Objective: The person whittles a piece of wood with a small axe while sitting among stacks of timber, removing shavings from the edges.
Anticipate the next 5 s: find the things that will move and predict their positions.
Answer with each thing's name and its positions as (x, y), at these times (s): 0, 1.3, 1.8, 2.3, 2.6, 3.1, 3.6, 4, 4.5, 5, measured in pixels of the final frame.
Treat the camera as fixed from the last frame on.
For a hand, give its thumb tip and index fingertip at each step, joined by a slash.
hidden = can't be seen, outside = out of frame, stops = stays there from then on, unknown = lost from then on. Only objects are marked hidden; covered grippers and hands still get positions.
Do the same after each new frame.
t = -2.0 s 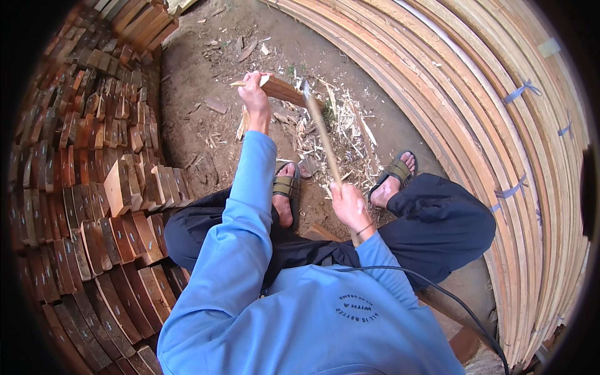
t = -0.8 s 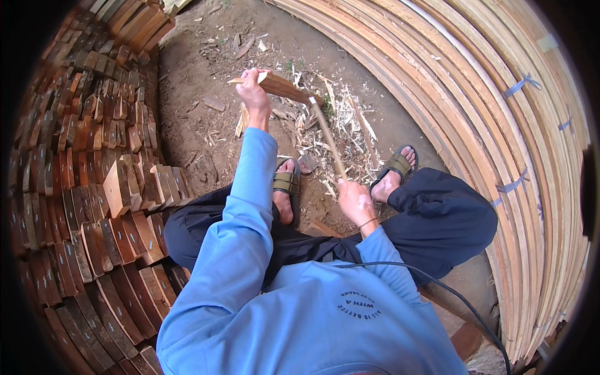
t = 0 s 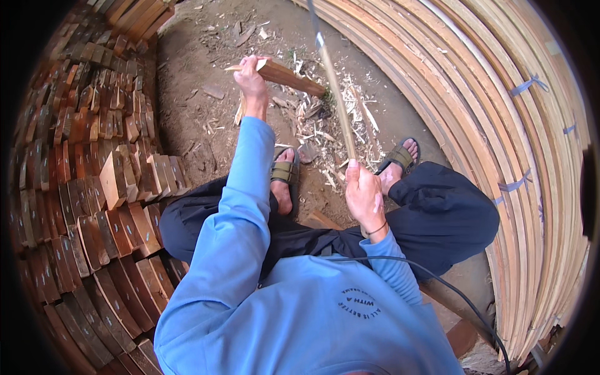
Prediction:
long-handled small axe: (339, 105) (328, 130) (356, 100) (331, 127) (326, 130) (327, 132) (328, 129) (353, 125) (346, 125) (329, 131)
right hand: (349, 165)/(347, 179) (342, 168)/(345, 179) (353, 159)/(352, 175) (344, 173)/(347, 186) (338, 167)/(343, 172) (342, 169)/(345, 182) (343, 175)/(346, 184) (362, 161)/(351, 180) (354, 165)/(348, 184) (342, 170)/(347, 184)

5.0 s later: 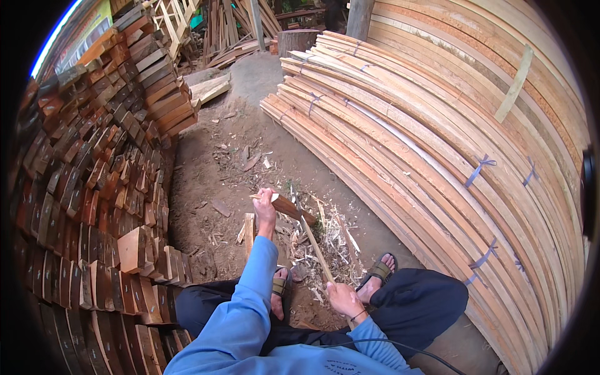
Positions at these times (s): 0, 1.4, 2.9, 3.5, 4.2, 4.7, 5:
left hand: (268, 189)/(274, 195) (288, 186)/(291, 192) (276, 186)/(280, 192) (270, 188)/(274, 194) (267, 189)/(272, 194) stops
right hand: (328, 283)/(333, 295) (338, 283)/(337, 296) (333, 282)/(334, 295) (329, 283)/(333, 298) (323, 269)/(331, 279) (327, 276)/(333, 289) (332, 281)/(336, 293)

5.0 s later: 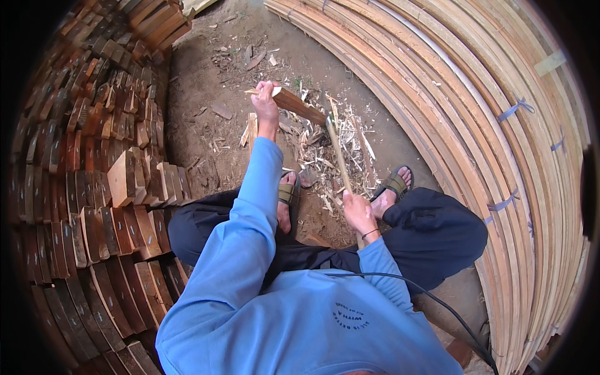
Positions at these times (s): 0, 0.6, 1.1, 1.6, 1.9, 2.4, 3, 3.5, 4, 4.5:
long-handled small axe: (339, 159) (331, 150) (335, 136) (335, 163) (345, 136) (337, 166) (336, 159) (334, 160) (342, 151) (348, 133)
left hand: (270, 82)/(276, 87) (268, 82)/(274, 87) (268, 81)/(274, 85) (278, 80)/(283, 86) (285, 79)/(291, 85) (286, 80)/(290, 86) (281, 79)/(285, 85) (276, 82)/(281, 88) (273, 82)/(278, 88) (271, 83)/(276, 87)

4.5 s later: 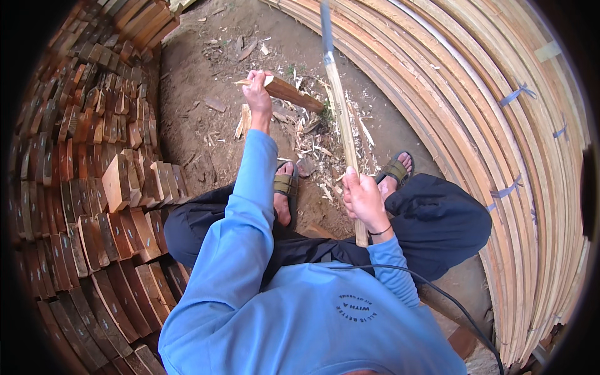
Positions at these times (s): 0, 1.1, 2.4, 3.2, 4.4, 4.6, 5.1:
long-handled small axe: (343, 120) (339, 140) (327, 149) (329, 152) (329, 149) (335, 157) (334, 148)
left hand: (260, 72)/(265, 77) (264, 71)/(270, 76) (254, 74)/(259, 76) (268, 71)/(273, 76) (271, 69)/(276, 74) (278, 69)/(282, 74) (262, 74)/(268, 79)
right hand: (348, 170)/(346, 190) (347, 173)/(342, 192) (339, 181)/(343, 195) (340, 182)/(338, 200) (341, 186)/(345, 200) (345, 183)/(342, 199) (344, 180)/(350, 197)

